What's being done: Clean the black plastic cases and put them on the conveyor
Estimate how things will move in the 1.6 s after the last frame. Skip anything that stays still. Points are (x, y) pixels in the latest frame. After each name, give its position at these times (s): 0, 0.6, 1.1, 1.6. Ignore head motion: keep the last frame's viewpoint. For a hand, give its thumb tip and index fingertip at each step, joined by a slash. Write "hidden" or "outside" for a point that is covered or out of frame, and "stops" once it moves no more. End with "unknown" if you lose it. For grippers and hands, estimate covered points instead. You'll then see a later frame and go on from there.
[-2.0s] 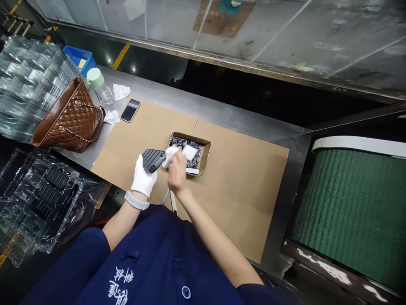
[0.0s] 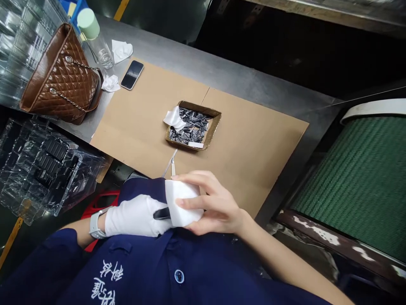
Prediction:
black ribbed plastic case: (163, 213) (169, 220) (168, 223) (159, 210)
white square sponge: (183, 202) (198, 215) (187, 223) (191, 207)
left hand: (174, 221)/(163, 229) (176, 228)/(165, 236) (175, 229)/(172, 232) (168, 218)/(164, 217)
right hand: (188, 219)/(184, 204) (187, 222)/(186, 215) (180, 227)/(179, 222) (179, 218)/(183, 209)

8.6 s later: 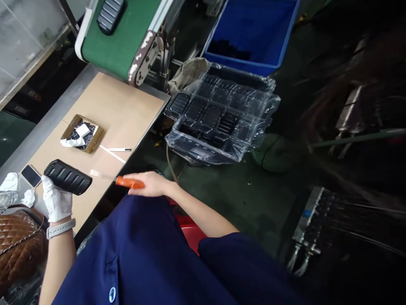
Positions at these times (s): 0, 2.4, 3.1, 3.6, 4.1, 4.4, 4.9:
black ribbed plastic case: (68, 177) hidden hidden (47, 188) (61, 174) (41, 203) (42, 206)
slim metal knife: (119, 150) (67, 176) (73, 182) (110, 153) (120, 150) stops
right hand: (131, 185)/(128, 173) (36, 174)/(19, 180) (33, 182)/(21, 189) (93, 156)/(98, 154) (63, 165)/(62, 171) (49, 196)/(37, 209) (58, 201)/(47, 206)

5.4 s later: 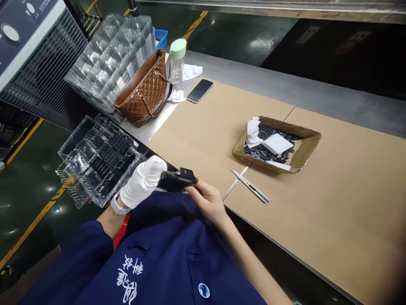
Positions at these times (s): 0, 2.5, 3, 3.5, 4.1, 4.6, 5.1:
black ribbed plastic case: hidden hidden hidden hidden outside (248, 190) (231, 195)
white wiping cloth: (254, 132) (254, 132) (254, 132) (254, 132) (254, 132) (255, 130) (263, 143)
right hand: (185, 184)/(177, 184) (264, 186)/(266, 184) unknown

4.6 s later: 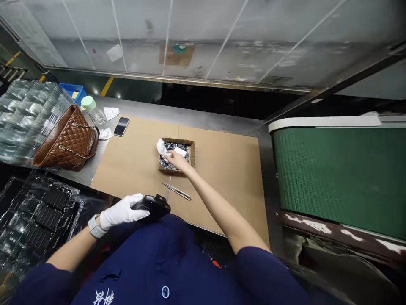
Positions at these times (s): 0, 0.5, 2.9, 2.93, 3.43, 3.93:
black ribbed plastic case: (151, 207) (140, 217) (142, 231) (141, 228) (149, 202) (150, 198)
white wiping cloth: (162, 149) (166, 158) (141, 220) (144, 217) (175, 180) (177, 185)
left hand: (151, 212)/(147, 210) (141, 217)/(146, 206) (148, 226)/(151, 222) (147, 223)/(151, 220) (150, 202)/(148, 206) (152, 203)/(158, 196)
right hand: (163, 154)/(164, 158) (159, 158)/(165, 161) (135, 206)/(120, 210) (138, 204)/(125, 210) (163, 183)/(166, 188) (163, 187)/(162, 185)

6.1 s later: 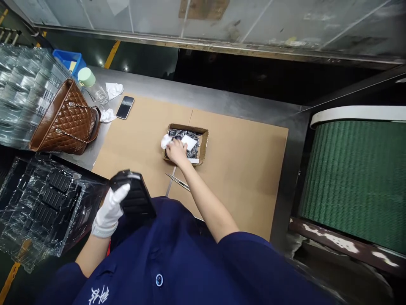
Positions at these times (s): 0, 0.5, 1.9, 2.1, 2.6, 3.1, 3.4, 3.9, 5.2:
black ribbed plastic case: (133, 197) (145, 220) (129, 232) (130, 228) (133, 230) (136, 232) (134, 233) (132, 232) hidden
white square sponge: (188, 142) (187, 144) (145, 227) (151, 222) (172, 206) (166, 221) (154, 219) (149, 218) (139, 193)
left hand: (132, 191)/(132, 182) (153, 227)/(146, 233) (142, 247)/(142, 246) (141, 241)/(144, 239) (140, 242)/(142, 236) (148, 244)/(150, 246) (148, 246)/(152, 241) (146, 245)/(145, 247) unknown
right hand: (171, 143)/(169, 140) (185, 149)/(192, 137) (149, 248)/(138, 234) (149, 237)/(139, 227) (165, 215)/(158, 206) (160, 233)/(152, 236) (157, 232)/(146, 233) (153, 232)/(144, 231) (134, 196)/(128, 192)

